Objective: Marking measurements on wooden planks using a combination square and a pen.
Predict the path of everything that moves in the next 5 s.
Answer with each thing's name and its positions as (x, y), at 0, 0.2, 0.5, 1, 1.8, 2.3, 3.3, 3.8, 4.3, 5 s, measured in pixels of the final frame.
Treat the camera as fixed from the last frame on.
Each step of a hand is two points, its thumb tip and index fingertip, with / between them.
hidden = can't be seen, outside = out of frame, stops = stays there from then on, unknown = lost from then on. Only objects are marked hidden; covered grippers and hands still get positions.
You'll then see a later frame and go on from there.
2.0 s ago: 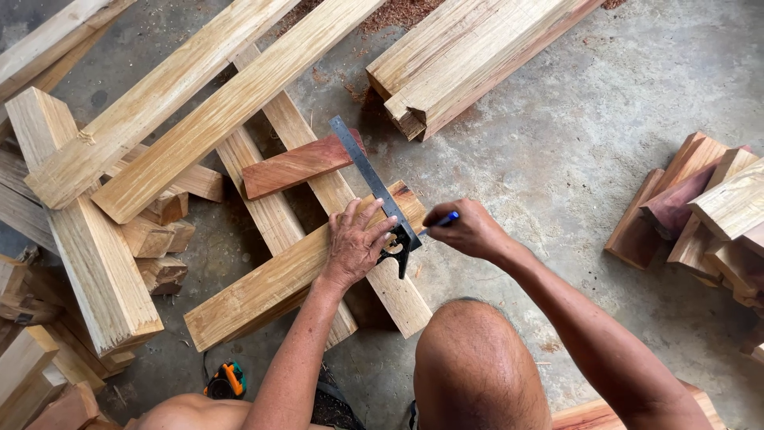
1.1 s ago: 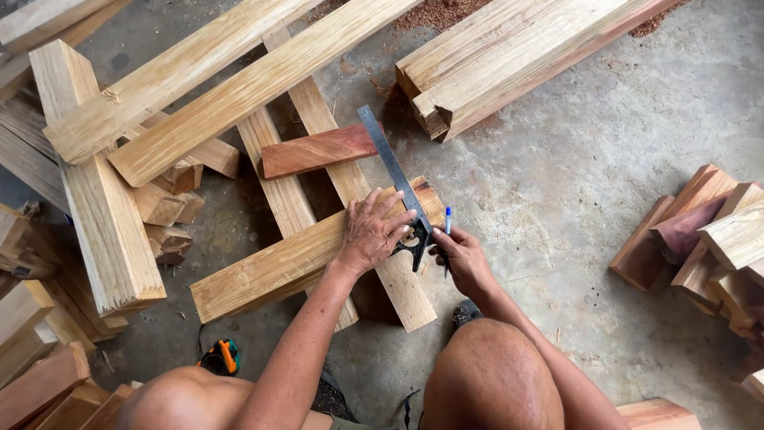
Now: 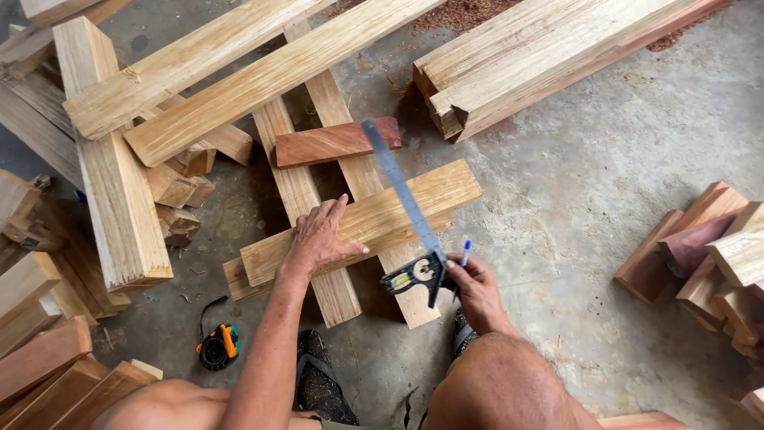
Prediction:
combination square with steel blade and black head: (421, 231) (390, 235) (357, 227) (366, 219) stops
pen with blue cap: (462, 266) (434, 267) (397, 264) (399, 259) (399, 258) (399, 259) (388, 208) (405, 238) (390, 208) (405, 271)
left hand: (361, 255)/(340, 197) (343, 236)/(328, 204) (367, 257)/(346, 210) (360, 257)/(363, 226) (363, 251)/(367, 231) (363, 252)/(367, 232) (364, 254)/(369, 232) (364, 253)/(369, 233) (365, 253)/(370, 232) (360, 259)/(360, 230)
right hand: (451, 264)/(443, 259) (421, 266)/(414, 261) (385, 262)/(377, 258) (387, 257)/(381, 251) (388, 255)/(379, 244) (389, 256)/(382, 245) (381, 210)/(377, 203) (399, 247)/(392, 241) (383, 212)/(379, 205) (389, 263)/(381, 259)

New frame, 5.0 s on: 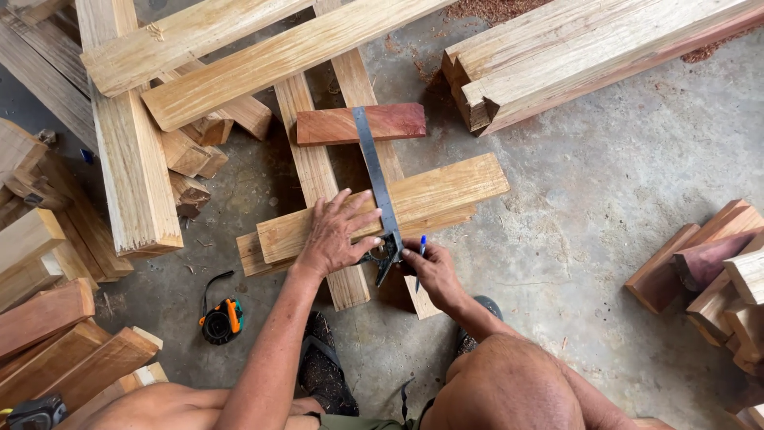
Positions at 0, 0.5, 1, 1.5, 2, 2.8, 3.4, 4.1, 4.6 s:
pen with blue cap: (420, 260) (412, 259) (412, 252) (414, 253) (431, 242) (403, 189) (424, 221) (422, 253) (413, 254)
left hand: (377, 244)/(379, 215) (367, 248)/(363, 204) (373, 236)/(373, 207) (377, 235)/(377, 208) (376, 234)/(377, 209) (379, 234)/(383, 215) (380, 233)/(384, 213) (376, 233)/(381, 212) (377, 231)/(379, 209)
right hand: (405, 251)/(397, 246) (395, 251)/(387, 245) (397, 242)/(390, 232) (399, 243)/(391, 231) (424, 223)/(417, 224) (394, 192)/(389, 184) (415, 227)/(407, 221) (409, 235)/(401, 240) (400, 237)/(392, 231)

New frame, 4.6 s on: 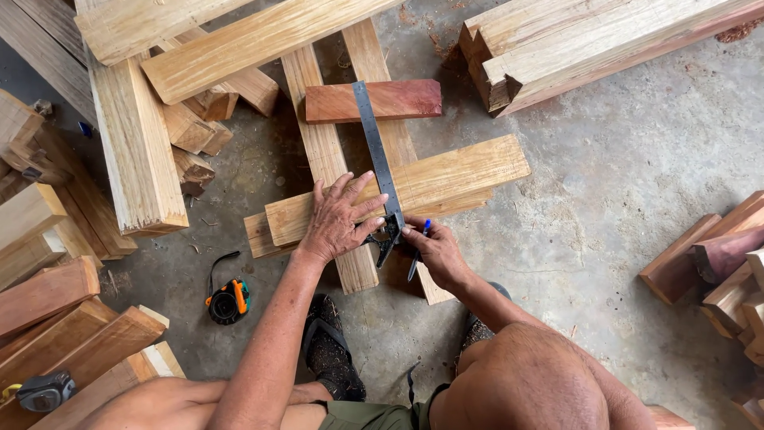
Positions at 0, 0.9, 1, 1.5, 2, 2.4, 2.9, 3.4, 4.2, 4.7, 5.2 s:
combination square with steel blade and black head: (387, 189) (387, 187) (387, 187) (389, 190) (388, 190) (390, 189) (393, 190) (382, 189) (297, 212) (322, 225) (309, 199)
pen with blue cap: (419, 248) (420, 247) (420, 247) (442, 238) (415, 182) (438, 220) (444, 222) (425, 232) (376, 223) (381, 242) (376, 222)
left hand: (382, 224)/(385, 201) (383, 223)/(385, 200) (383, 223)/(384, 200) (384, 224)/(386, 202) (385, 225)/(387, 201) (387, 224)/(389, 201) (387, 224)/(389, 201) (378, 204)/(372, 185) (295, 214)/(311, 188) (327, 225)/(341, 224) (359, 223)/(350, 191)
right hand: (406, 230)/(398, 224) (408, 229)/(400, 215) (408, 229)/(399, 215) (437, 210)/(429, 218) (412, 187)/(402, 180) (431, 226)/(423, 220) (427, 230)/(423, 224) (402, 220)/(397, 225) (366, 249)/(351, 212) (379, 262)/(369, 235) (371, 234)/(357, 212)

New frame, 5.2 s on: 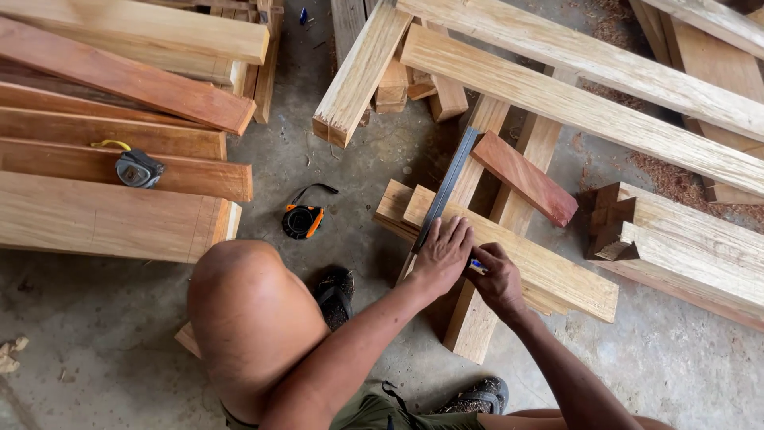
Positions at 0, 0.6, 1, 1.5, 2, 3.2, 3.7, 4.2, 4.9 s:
pen with blue cap: (476, 265) (477, 265) (478, 267) (479, 268) (480, 268) (442, 171) (428, 199) (483, 211) (468, 258)
left hand: (455, 254)/(468, 227) (460, 247)/(472, 223) (460, 247)/(473, 223) (460, 248)/(474, 224) (460, 248)/(474, 223) (461, 251)/(477, 225) (457, 257)/(459, 248) (461, 249)/(471, 226) (455, 243)/(467, 217)
right hand: (464, 269)/(467, 247) (460, 268)/(467, 248) (460, 270)/(467, 248) (461, 270)/(467, 249) (461, 271)/(467, 249) (434, 172)/(438, 173) (420, 199)/(427, 191) (473, 210)/(476, 206) (459, 271)/(465, 248)

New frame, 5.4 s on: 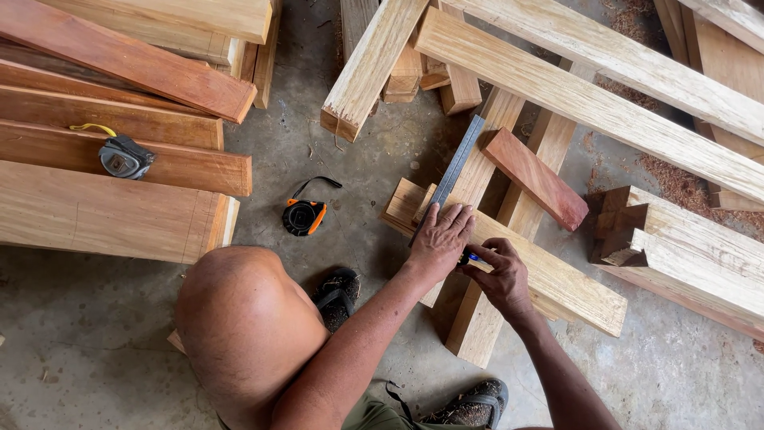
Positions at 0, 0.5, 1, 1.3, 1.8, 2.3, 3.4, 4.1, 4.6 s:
combination square with steel blade and black head: (437, 202) (437, 202) (436, 199) (435, 199) (435, 201) (518, 224) outside outside (556, 281)
pen with blue cap: (474, 257) (478, 198) (445, 170) (441, 183) (477, 157) (493, 305) outside outside (542, 330)
short light wooden plank: (519, 259) (519, 259) (519, 259) (519, 259) (519, 259) (519, 259) (485, 249) (433, 221) (440, 227)
left hand: (460, 244)/(472, 215) (460, 242)/(474, 217) (460, 244)/(471, 219) (457, 246)/(469, 223) (449, 241)/(469, 217) (529, 251)/(522, 229) (477, 281)/(512, 233) (432, 217)/(430, 222) (485, 245)/(472, 239)
right hand: (461, 269)/(467, 246) (473, 191)/(467, 185) (435, 171)/(438, 169) (435, 180)/(435, 176) (476, 158)/(479, 150) (511, 283)/(488, 276) outside outside (556, 309)/(554, 295)

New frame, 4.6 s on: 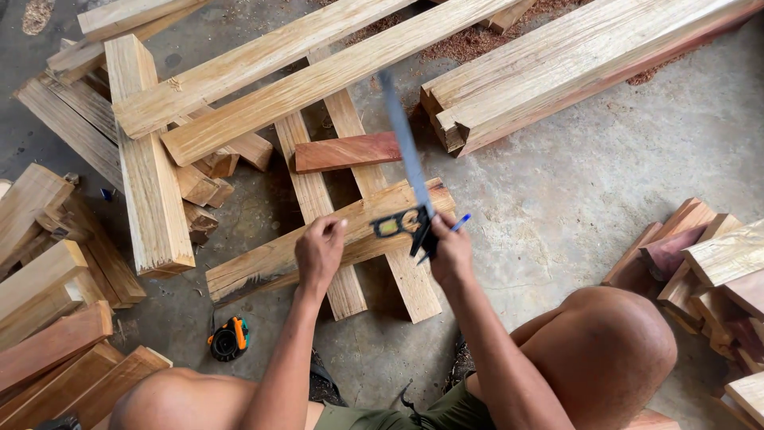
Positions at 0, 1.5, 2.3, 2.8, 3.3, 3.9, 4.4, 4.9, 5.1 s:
combination square with steel blade and black head: (419, 197) (390, 207) (390, 205) (388, 203) stops
pen with blue cap: (445, 236) (414, 252) (413, 252) (427, 239) (427, 219) (427, 212) (411, 193) (412, 197) (408, 191)
left hand: (345, 225)/(340, 228) (393, 230)/(392, 213) stops
right hand: (437, 215)/(431, 206) (409, 233)/(402, 225) (409, 231)/(401, 223) (418, 225)/(409, 233) (413, 216)/(415, 210) (413, 212)/(415, 207) (397, 190)/(399, 184) (398, 194)/(400, 189) (396, 188)/(398, 183)

